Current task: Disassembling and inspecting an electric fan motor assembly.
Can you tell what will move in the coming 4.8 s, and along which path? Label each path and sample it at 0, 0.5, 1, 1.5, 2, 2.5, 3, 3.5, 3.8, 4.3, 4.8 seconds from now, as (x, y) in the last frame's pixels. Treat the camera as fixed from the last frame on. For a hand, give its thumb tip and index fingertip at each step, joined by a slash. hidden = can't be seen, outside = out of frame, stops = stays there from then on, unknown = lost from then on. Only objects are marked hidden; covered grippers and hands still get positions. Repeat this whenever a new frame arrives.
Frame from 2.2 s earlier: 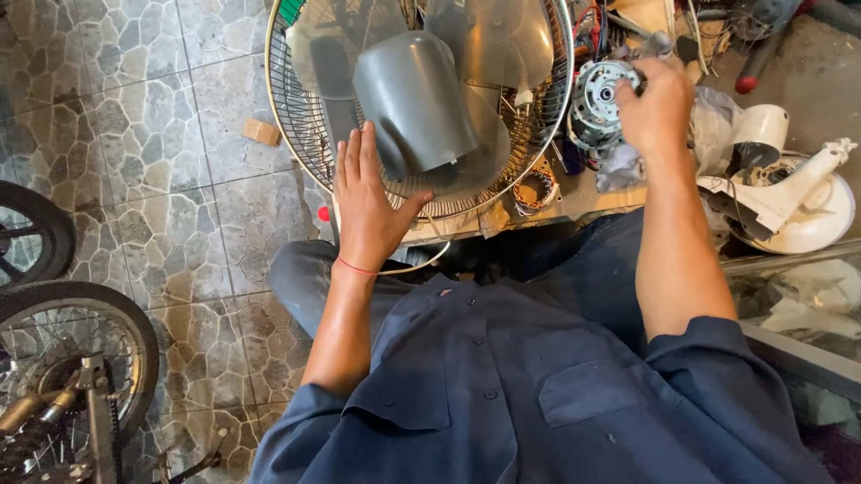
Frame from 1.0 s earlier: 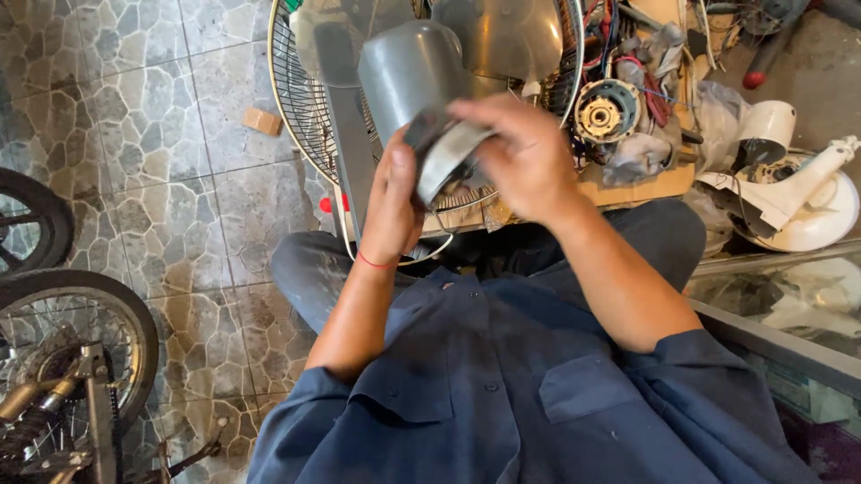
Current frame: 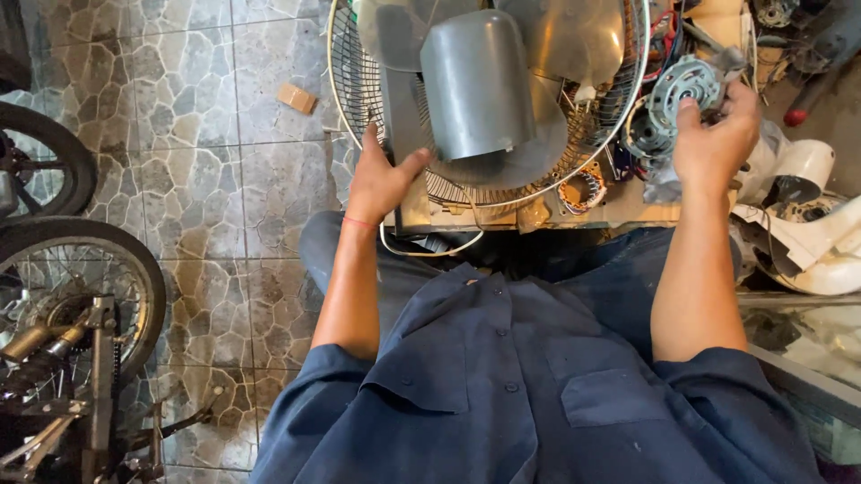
gray plastic motor cover: (478, 85) (478, 85) (505, 70) (591, 65) (595, 54) (606, 57) (604, 58) (587, 58) (595, 55) (613, 64) (621, 69)
long gray fan switch housing with wires: (406, 128) (393, 136) (372, 151) (351, 176) (328, 208) (307, 223) (247, 260) (410, 138) (481, 113) (454, 117) (449, 119)
left hand: (423, 155)/(370, 129) (412, 157)/(375, 125) (357, 181)/(368, 158) (337, 218)/(356, 176) (295, 263)/(324, 207) (266, 275)/(307, 220) (183, 349)/(231, 259) (393, 211)/(394, 134) (454, 180)/(463, 116) (441, 181)/(443, 126) (434, 178)/(439, 127)
right hand: (691, 105)/(724, 87) (653, 99)/(698, 54) (550, 96)/(565, 36) (635, 85)/(638, 60) (640, 67)/(664, 23) (635, 73)/(668, 23) (654, 69)/(668, 23) (640, 72)/(648, 28) (639, 70)/(663, 21) (685, 85)/(682, 64) (668, 85)/(679, 55)

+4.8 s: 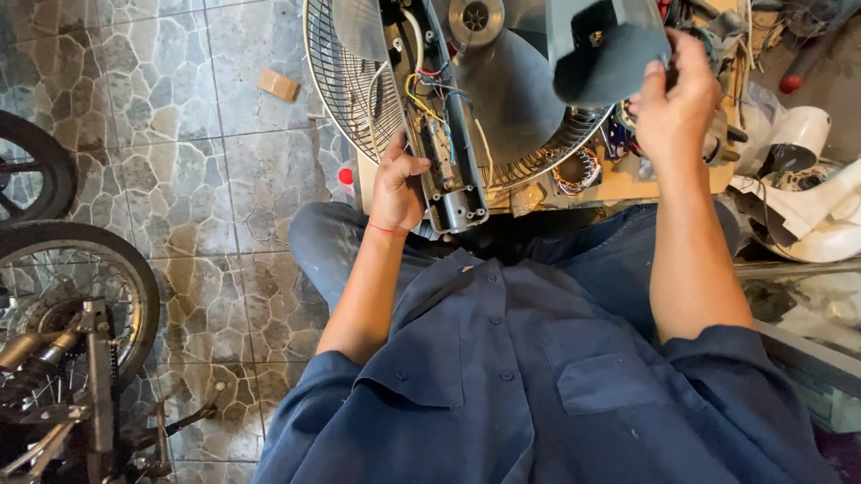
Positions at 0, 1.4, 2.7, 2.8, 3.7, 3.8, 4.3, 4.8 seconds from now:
gray plastic motor cover: (608, 47) hidden hidden hidden (359, 75) stops
long gray fan switch housing with wires: (433, 108) (394, 113) (387, 119) (387, 118) (406, 122) (422, 119) (482, 90) (494, 86)
translucent gray fan blade: (475, 17) (475, 17) outside outside (533, 12) stops
left hand: (422, 169)/(423, 116) (379, 176)/(374, 113) (377, 181)/(375, 122) (377, 181)/(373, 122) (395, 192)/(388, 126) (409, 189)/(407, 127) (472, 159)/(462, 100) (486, 143)/(491, 108)
right hand: (657, 61)/(667, 29) (609, 90)/(595, 81) (601, 42)/(598, 20) (604, 42)/(601, 23) (544, 92)/(532, 78) (549, 66)/(540, 44) (564, 48)/(569, 47) (592, 127)/(587, 95)

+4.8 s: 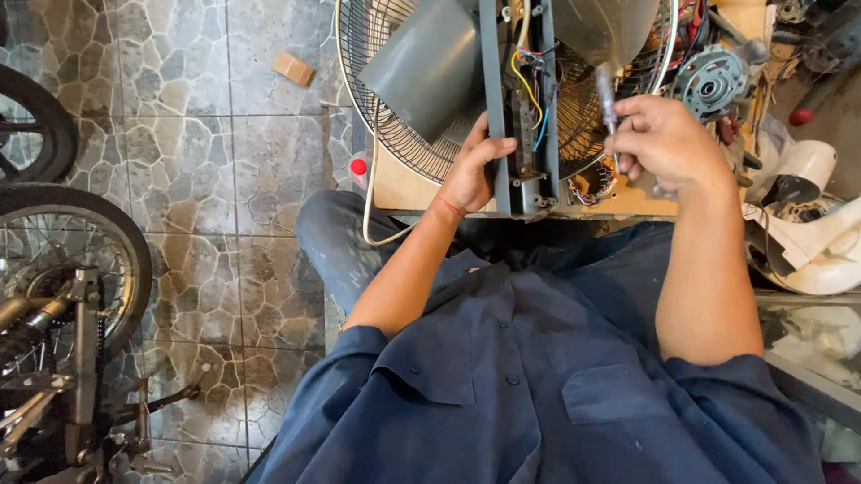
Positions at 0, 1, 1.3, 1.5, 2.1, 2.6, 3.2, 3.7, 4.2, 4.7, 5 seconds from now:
long gray fan switch housing with wires: (521, 91) (508, 95) (508, 95) (509, 95) (505, 96) (503, 93) (502, 92) (501, 90) (512, 92) (517, 95) (521, 96)
clear-handled screwdriver: (609, 114) (578, 102) (574, 102) (573, 102) (565, 94) (530, 96) (532, 100) (524, 92) (567, 102) (571, 158) (575, 161)
left hand: (506, 148)/(515, 113) (488, 132)/(491, 108) (474, 113)/(489, 106) (475, 113)/(490, 107) (477, 118)/(485, 104) (473, 113)/(485, 99) (475, 112)/(487, 101) (475, 110)/(489, 99) (488, 113)/(506, 114) (496, 104)/(484, 106) (495, 110)/(479, 112)
right hand: (614, 142)/(611, 110) (583, 98)/(598, 92) (575, 97)/(590, 90) (571, 100)/(587, 93) (572, 91)/(568, 92) (539, 93)/(557, 112) (539, 96)/(556, 101) (552, 82)/(560, 90) (581, 133)/(568, 86) (577, 163)/(589, 147) (582, 159)/(592, 150)

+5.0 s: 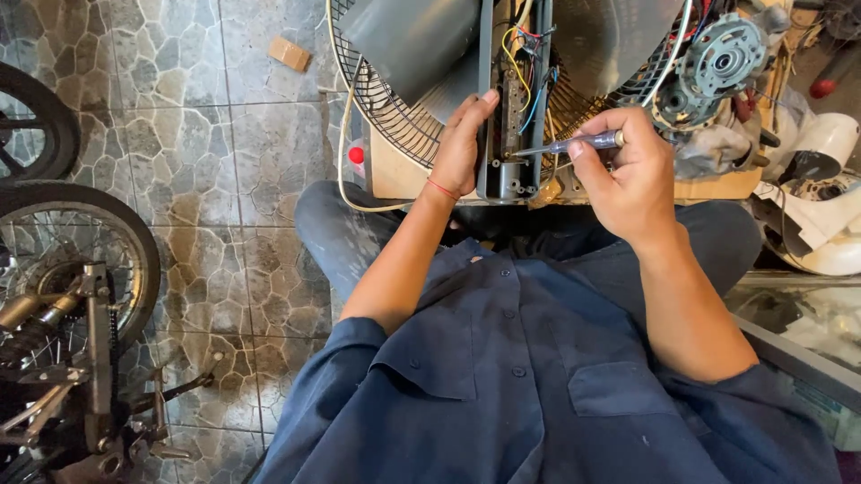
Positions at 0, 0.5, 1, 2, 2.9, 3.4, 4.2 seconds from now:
long gray fan switch housing with wires: (515, 78) (517, 79) (516, 79) (511, 78) (508, 77) (498, 82) (500, 83)
clear-handled screwdriver: (570, 145) (559, 149) (566, 131) (577, 101) (568, 132) (526, 114) (547, 219)
white power cord: (348, 204) (348, 204) (348, 204) (348, 204) (389, 198) (390, 203) (469, 223)
left hand: (488, 95)/(473, 98) (494, 91)/(478, 92) (487, 100)/(478, 102) (484, 96)/(499, 100) (491, 141)/(466, 115) (502, 160)/(461, 118) (524, 156)/(498, 130)
right hand: (578, 143)/(588, 133) (569, 146)/(573, 136) (546, 132)/(523, 147) (556, 112)/(552, 78) (549, 88)/(545, 76) (521, 110)/(517, 90) (514, 220)/(532, 207)

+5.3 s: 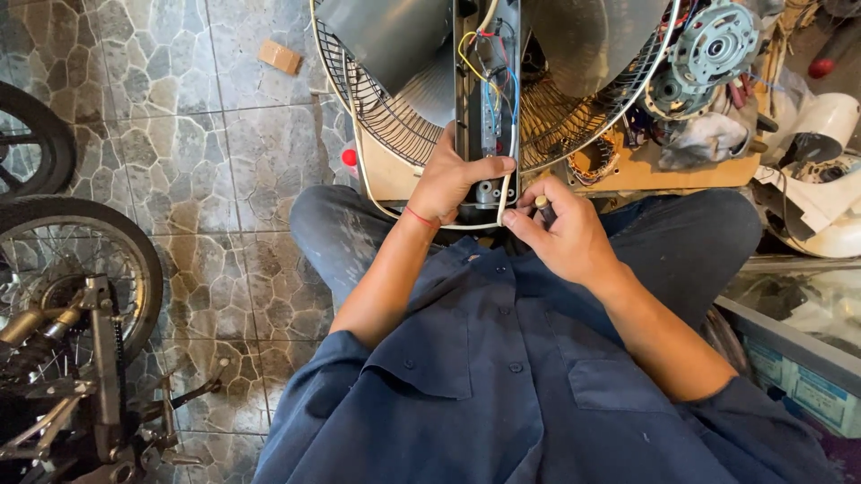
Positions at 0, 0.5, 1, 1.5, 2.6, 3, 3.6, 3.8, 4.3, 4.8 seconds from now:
round silver motor end cap: (716, 44) (716, 44) (716, 44) (720, 30) (567, 149) (550, 140) (544, 109) (511, 148) (496, 150) (481, 154)
long gray fan switch housing with wires: (487, 81) (494, 83) (483, 80) (480, 78) (491, 43) stops
clear-handled screwdriver: (542, 204) hidden hidden hidden (655, 140) (618, 159) (599, 171) (563, 212) (723, 71) (706, 66)
white power cord: (464, 226) (466, 235) (450, 228) (452, 224) (385, 213) stops
left hand: (517, 165)/(485, 134) (524, 170)/(490, 133) (512, 180)/(445, 115) (485, 179)/(430, 119) (509, 127)/(533, 121) (564, 197)/(501, 108) (517, 172)/(487, 105) (478, 160)/(472, 120) (459, 161)/(465, 124) (449, 164)/(457, 125)
right hand: (508, 215)/(523, 206) (497, 198)/(513, 187) (619, 123)/(621, 108) (723, 42)/(764, 35) (617, 150)/(598, 112) (579, 156)/(581, 96) (552, 161)/(564, 135) (534, 197)/(515, 179) (709, 77)/(709, 55) (697, 74)/(702, 66)

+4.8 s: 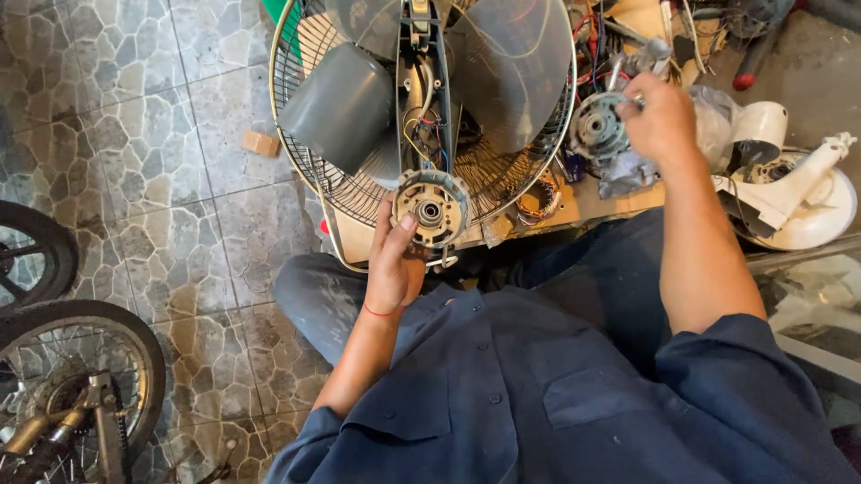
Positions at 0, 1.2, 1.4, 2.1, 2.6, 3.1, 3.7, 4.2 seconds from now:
round silver motor end cap: (430, 210) (435, 206) (434, 207) (438, 210) (427, 204) (487, 164) (504, 126) (496, 160)
clear-handled screwdriver: (630, 100) (677, 76) (640, 61) (601, 80) hidden hidden hidden hidden
left hand: (409, 219)/(413, 184) (413, 217)/(417, 179) (411, 219)/(414, 181) (418, 221)/(423, 188) (406, 215)/(407, 180) (499, 197)/(469, 134) (356, 228)/(333, 218) (342, 213)/(340, 212)
right hand: (623, 107)/(626, 100) (675, 69)/(681, 44) (649, 78)/(644, 51) (616, 84)/(606, 77) (633, 93)/(625, 65) (511, 163)/(498, 142) (501, 124)/(505, 98) (500, 168)/(489, 143)

